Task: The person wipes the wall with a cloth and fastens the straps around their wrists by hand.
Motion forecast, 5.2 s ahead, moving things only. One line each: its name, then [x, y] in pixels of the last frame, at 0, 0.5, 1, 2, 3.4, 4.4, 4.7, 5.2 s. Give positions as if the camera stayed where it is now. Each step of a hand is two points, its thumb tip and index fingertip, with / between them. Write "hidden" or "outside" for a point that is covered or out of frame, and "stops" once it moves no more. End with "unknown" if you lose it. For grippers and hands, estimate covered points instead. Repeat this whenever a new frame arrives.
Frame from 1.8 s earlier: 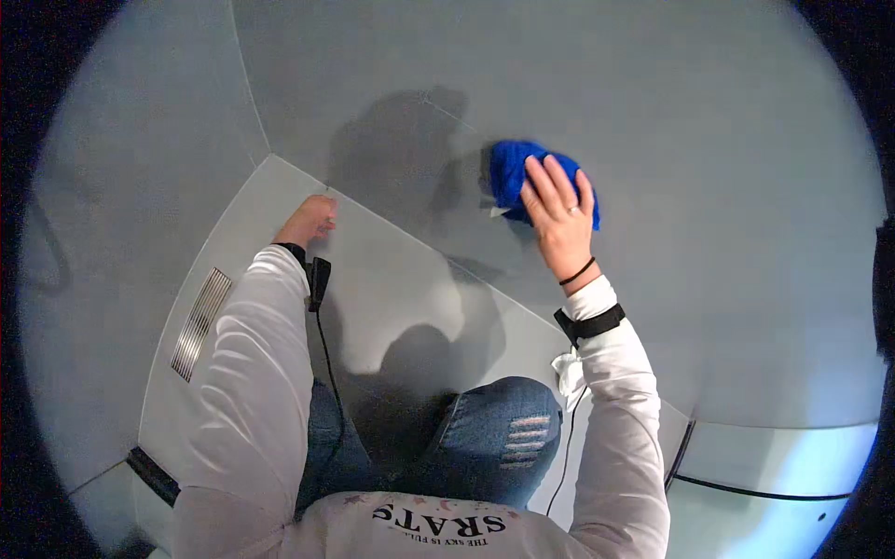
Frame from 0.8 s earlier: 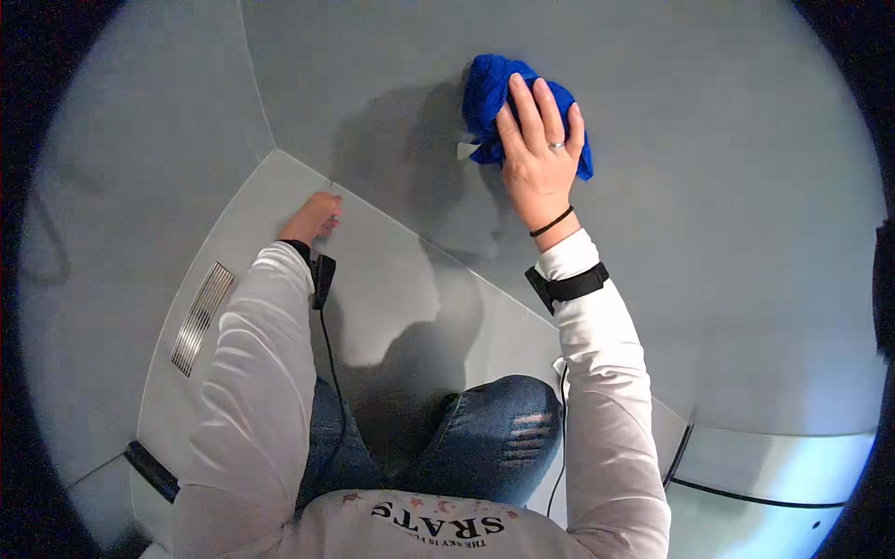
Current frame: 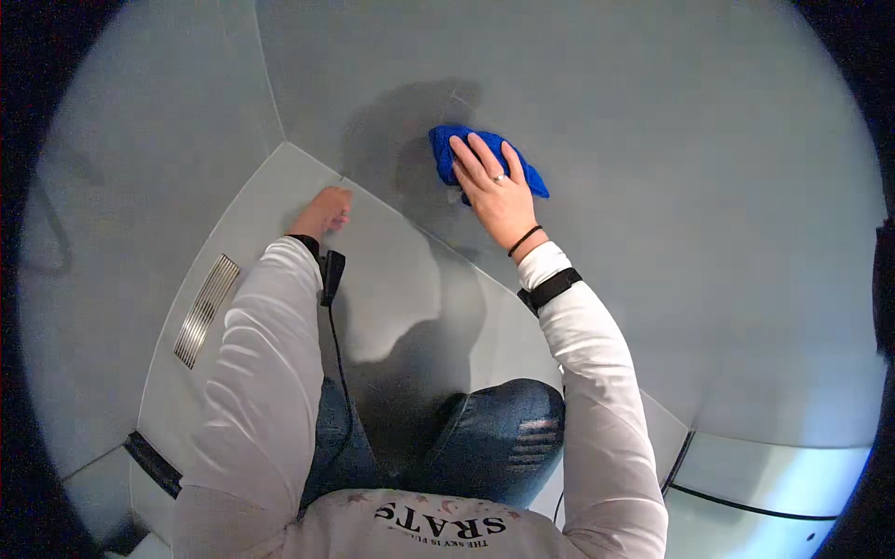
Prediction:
blue cleaning cloth: [482, 161] [475, 178] [476, 188] [497, 126] [473, 164] [473, 174] [478, 149] [488, 120]
left hand: [347, 193]/[348, 200] [350, 182]/[353, 190] [347, 177]/[348, 183] [347, 205]/[343, 211] [369, 188]/[366, 191] [355, 176]/[353, 183] [349, 197]/[349, 202] [363, 226]/[364, 229]
right hand: [474, 186]/[458, 162] [468, 206]/[451, 184] [469, 213]/[455, 196] [502, 141]/[488, 118] [465, 190]/[448, 164] [471, 198]/[453, 175] [473, 169]/[459, 147] [494, 138]/[475, 103]

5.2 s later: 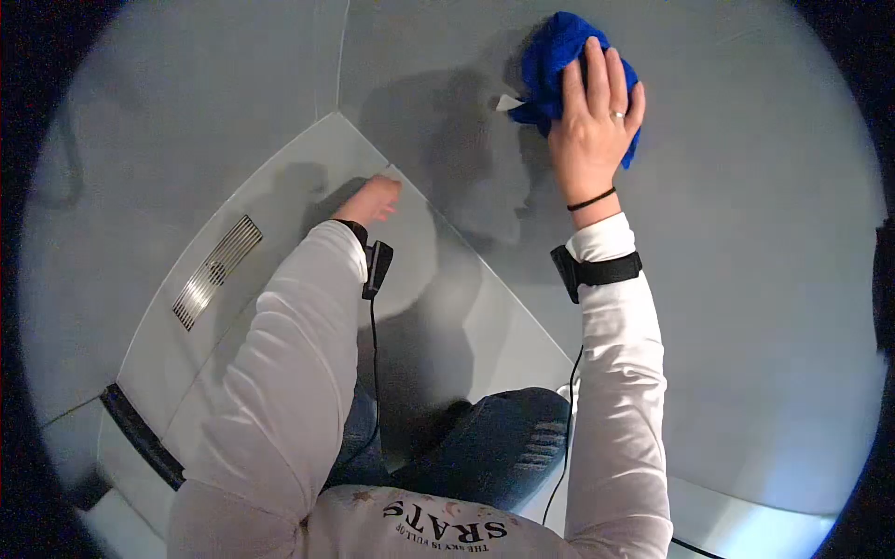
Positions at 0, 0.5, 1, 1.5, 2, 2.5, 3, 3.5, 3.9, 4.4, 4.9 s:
blue cleaning cloth: [576, 84] [549, 91] [532, 104] [522, 128] [523, 123] [538, 76] [546, 89] [530, 102] [522, 120] [523, 145] [524, 106]
left hand: [399, 184]/[398, 189] [409, 190]/[405, 195] [416, 172]/[413, 182] [421, 165]/[421, 175] [407, 160]/[401, 166] [394, 192]/[393, 200] [428, 218]/[426, 223] [437, 215]/[438, 222] [440, 199]/[437, 210] [435, 178]/[434, 192] [412, 186]/[411, 199]
right hand: [577, 105]/[568, 63] [536, 109]/[522, 75] [520, 130]/[500, 93] [513, 155]/[488, 123] [515, 148]/[490, 117] [544, 95]/[521, 54] [539, 99]/[522, 66] [519, 124]/[497, 89] [511, 146]/[490, 115] [514, 165]/[495, 141] [520, 123]/[501, 95]

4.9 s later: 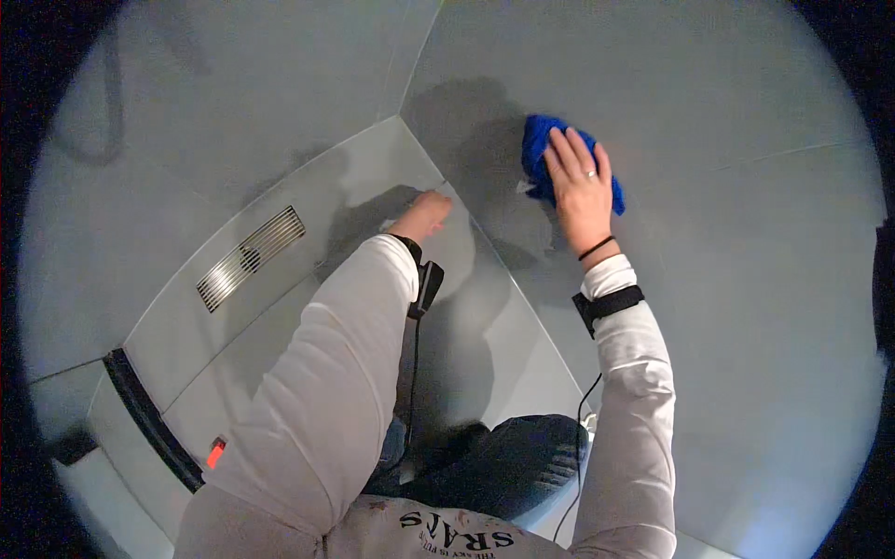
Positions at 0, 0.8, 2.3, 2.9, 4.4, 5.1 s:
blue cleaning cloth: [568, 162] [580, 155] [555, 197] [563, 209] [587, 251] [515, 173]
left hand: [450, 199]/[444, 210] [486, 252]/[479, 257] [468, 185]/[464, 201] [416, 117]/[419, 125] [398, 116]/[398, 122] [392, 118]/[390, 125]
right hand: [561, 175]/[552, 149] [569, 166]/[564, 135] [545, 217]/[532, 189] [557, 230]/[545, 210] [590, 251]/[587, 245] [502, 181]/[511, 176]

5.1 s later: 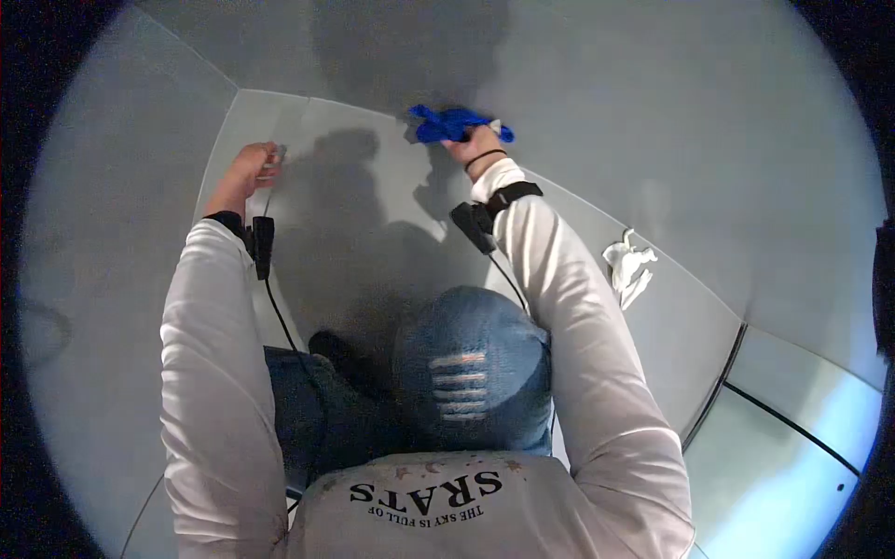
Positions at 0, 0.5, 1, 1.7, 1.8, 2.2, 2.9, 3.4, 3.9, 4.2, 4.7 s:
blue cleaning cloth: [454, 124] [454, 129] [482, 151] [496, 146] [517, 155] [588, 194] [522, 159] [465, 135] [452, 138] [458, 142] [459, 146]
left hand: [275, 143]/[280, 150] [276, 138]/[281, 144] [281, 136]/[286, 141] [277, 137]/[281, 142] [279, 135]/[283, 140] [282, 131]/[286, 137] [280, 137]/[284, 143] [276, 146]/[280, 151] [489, 184]/[479, 180] [494, 208]/[485, 188] [485, 195]/[482, 174]
right hand: [440, 142]/[451, 129] [465, 128]/[455, 120] [489, 147]/[476, 141] [491, 159]/[493, 156] [506, 175]/[516, 169] [597, 184]/[585, 175] [508, 168]/[515, 159] [449, 153]/[459, 136] [449, 160]/[463, 146] [458, 162]/[475, 150] [452, 164]/[465, 152]

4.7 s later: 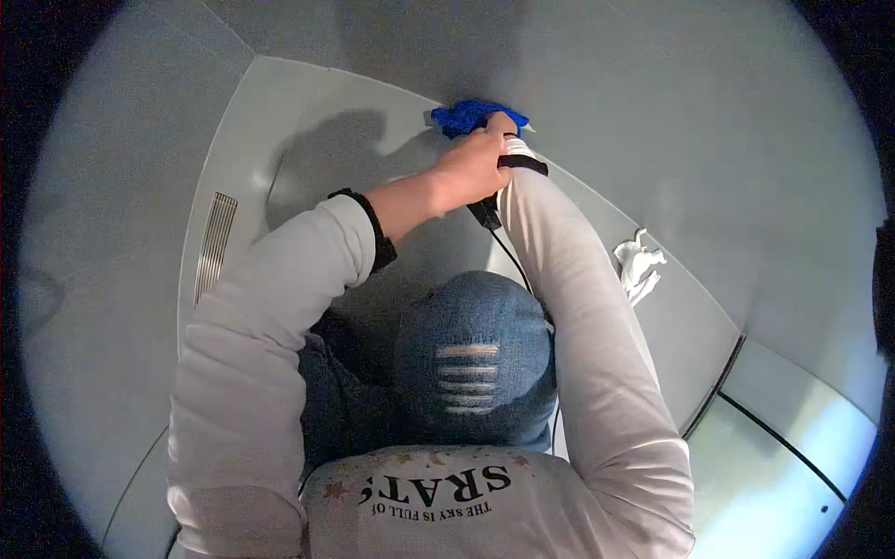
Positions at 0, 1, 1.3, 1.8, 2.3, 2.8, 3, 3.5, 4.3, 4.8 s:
blue cleaning cloth: [475, 117] [474, 118] [469, 123] [449, 128] [469, 116] [478, 116] [500, 112] [586, 166] [523, 130] [356, 60]
left hand: [507, 170]/[505, 146] [493, 173]/[495, 159] [523, 170]/[539, 159] [520, 144]/[522, 140] [502, 172]/[496, 144] [512, 189]/[509, 167] [494, 162]/[482, 148] [490, 185]/[480, 155] [476, 183]/[463, 151] [436, 103]/[446, 69]
right hand: [466, 137]/[481, 125] [468, 139]/[484, 127] [466, 142]/[482, 127] [462, 146]/[480, 124] [472, 122]/[474, 121] [479, 136]/[489, 120] [483, 136]/[498, 128] [587, 167]/[578, 162] [509, 147]/[521, 142] [388, 116]/[375, 103]

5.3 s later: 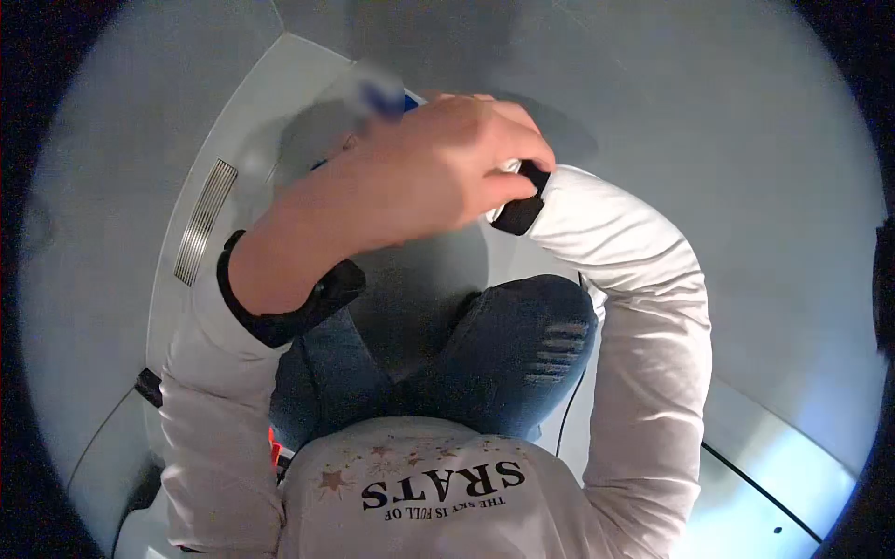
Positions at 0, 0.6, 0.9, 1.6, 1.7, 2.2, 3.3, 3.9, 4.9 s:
blue cleaning cloth: [387, 102] [384, 87] [434, 42] [466, 46] [466, 44] [463, 33] [486, 11] [448, 12] outside
left hand: [525, 181]/[539, 161] [559, 165]/[568, 150] [563, 176]/[579, 171] [508, 192]/[524, 186] [527, 183]/[546, 176] [566, 179]/[578, 170] [593, 235]/[602, 221] [566, 165]/[581, 157] [602, 154]/[601, 140]
right hand: [395, 165]/[377, 158] [411, 93]/[403, 82] [457, 51]/[443, 36] [486, 46]/[466, 34] [482, 38]/[463, 25] [481, 23]/[454, 7] outside outside outside

